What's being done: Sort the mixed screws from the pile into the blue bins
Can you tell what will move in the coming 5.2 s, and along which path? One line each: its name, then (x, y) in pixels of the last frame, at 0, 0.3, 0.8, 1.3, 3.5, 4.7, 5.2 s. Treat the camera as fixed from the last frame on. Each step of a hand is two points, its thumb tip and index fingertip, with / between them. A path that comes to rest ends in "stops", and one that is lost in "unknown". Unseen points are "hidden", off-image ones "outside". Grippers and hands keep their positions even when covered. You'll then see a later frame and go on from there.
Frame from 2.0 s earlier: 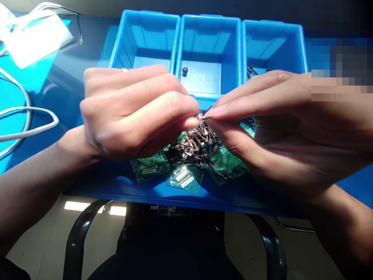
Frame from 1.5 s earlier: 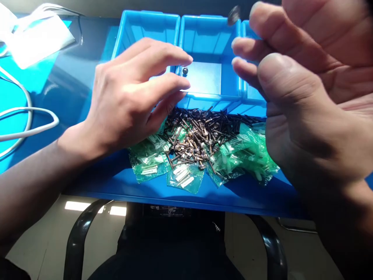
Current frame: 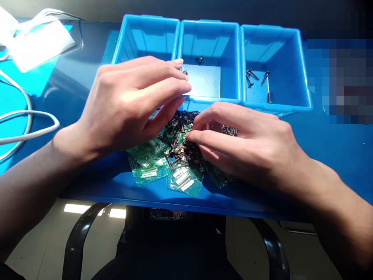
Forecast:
long black screw: hidden hidden hidden hidden (197, 112) (209, 115) (206, 108)
left hand: (174, 105)/(191, 90) (173, 107)/(190, 91) (175, 106)/(190, 91) (186, 139)/(200, 95) (171, 137)/(197, 84) (170, 142)/(205, 110) (177, 137)/(199, 81)
right hand: (212, 165)/(199, 154) (199, 140)/(193, 139) (214, 122)/(194, 133) (222, 110)/(199, 114) unknown

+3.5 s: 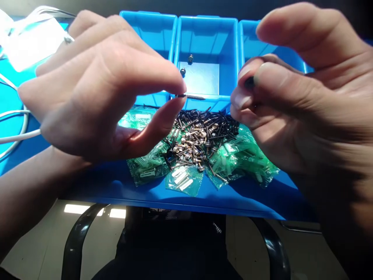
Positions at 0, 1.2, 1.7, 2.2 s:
long black screw: (191, 96) (204, 95) (201, 92) (198, 92)
left hand: (164, 127)/(190, 64) (162, 131)/(199, 91) (172, 128)/(193, 61) (191, 104)/(188, 92)

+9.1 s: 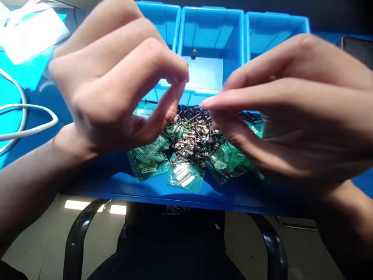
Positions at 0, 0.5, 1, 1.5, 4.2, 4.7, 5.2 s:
left hand: (175, 104)/(185, 82) (178, 97)/(187, 82) (179, 98)/(186, 87) (178, 103)/(184, 88) (197, 155)/(206, 78) (190, 144)/(201, 79) (166, 129)/(184, 104)
right hand: (220, 101)/(205, 100) (235, 87)/(220, 71) (217, 119)/(209, 111) (199, 135)/(192, 137) unknown

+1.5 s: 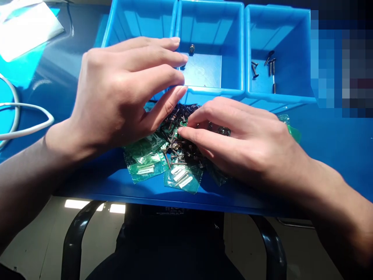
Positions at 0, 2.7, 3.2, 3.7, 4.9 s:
left hand: (174, 103)/(180, 87) (193, 157)/(202, 76) (185, 146)/(197, 78) (163, 130)/(180, 103) (194, 143)/(209, 44)

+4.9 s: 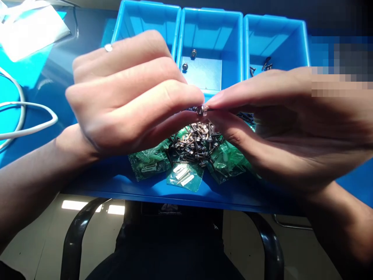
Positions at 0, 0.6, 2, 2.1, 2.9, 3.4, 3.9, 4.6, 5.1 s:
short silver hex-head screw: (203, 110) (203, 111) (192, 74) stops
long black screw: hidden hidden hidden hidden (202, 109) (205, 108) (206, 107) (210, 103) (218, 98)
left hand: (199, 142)/(213, 53) (180, 130)/(200, 98) (172, 116)/(191, 95) (177, 124)/(198, 90) (186, 131)/(201, 99) (182, 148)/(214, 98) (175, 144)/(204, 101) (175, 152)/(206, 92) (187, 141)/(201, 60)
right hand: (215, 118)/(202, 114) (221, 115)/(199, 106) (202, 125)/(195, 129) (216, 107)/(202, 112) (212, 112)/(184, 116) (208, 113)/(195, 109) (221, 108)/(231, 94) unknown

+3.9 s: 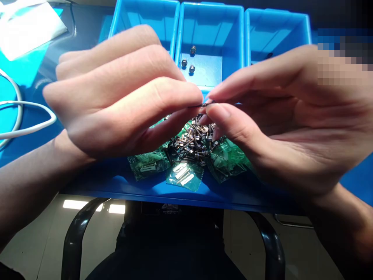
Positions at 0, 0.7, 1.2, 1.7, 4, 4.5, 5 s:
long black screw: (205, 104) (209, 100) (218, 95) (259, 33) hidden hidden hidden
left hand: (174, 143)/(204, 99) (174, 151)/(205, 89) (186, 140)/(201, 56) (180, 133)/(201, 90) (183, 154)/(202, 61) unknown

